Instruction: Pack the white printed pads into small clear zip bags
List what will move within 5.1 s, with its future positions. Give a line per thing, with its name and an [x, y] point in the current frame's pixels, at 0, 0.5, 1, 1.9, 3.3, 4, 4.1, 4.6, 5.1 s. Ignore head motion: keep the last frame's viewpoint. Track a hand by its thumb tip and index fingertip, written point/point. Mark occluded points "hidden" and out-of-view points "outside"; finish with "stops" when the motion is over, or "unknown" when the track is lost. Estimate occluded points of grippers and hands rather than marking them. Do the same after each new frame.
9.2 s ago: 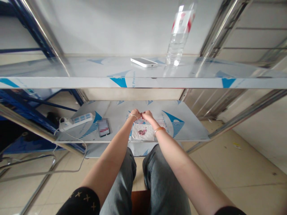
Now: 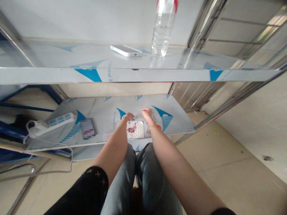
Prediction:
small clear zip bag: [139, 115] [138, 116] [134, 114] [126, 120] [116, 118] [123, 111] [124, 111] [124, 114] [124, 116]

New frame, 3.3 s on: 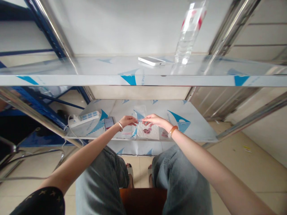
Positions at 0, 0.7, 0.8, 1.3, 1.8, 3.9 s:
small clear zip bag: [140, 115] [144, 112] [145, 112] [146, 115] [145, 116] [129, 126]
left hand: [139, 119]/[137, 122] [143, 118]/[141, 119] stops
right hand: [142, 120]/[142, 122] [148, 117]/[148, 118] [149, 117]/[149, 117] [149, 115]/[148, 116] [147, 119]/[147, 119] [170, 134]/[168, 135]

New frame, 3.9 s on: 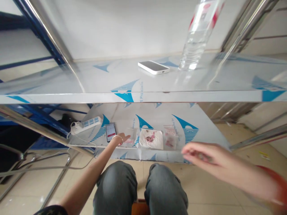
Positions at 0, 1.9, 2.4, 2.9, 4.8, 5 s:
small clear zip bag with red pieces: [170, 142] [170, 142] [170, 142] [172, 143] [148, 126] [148, 127]

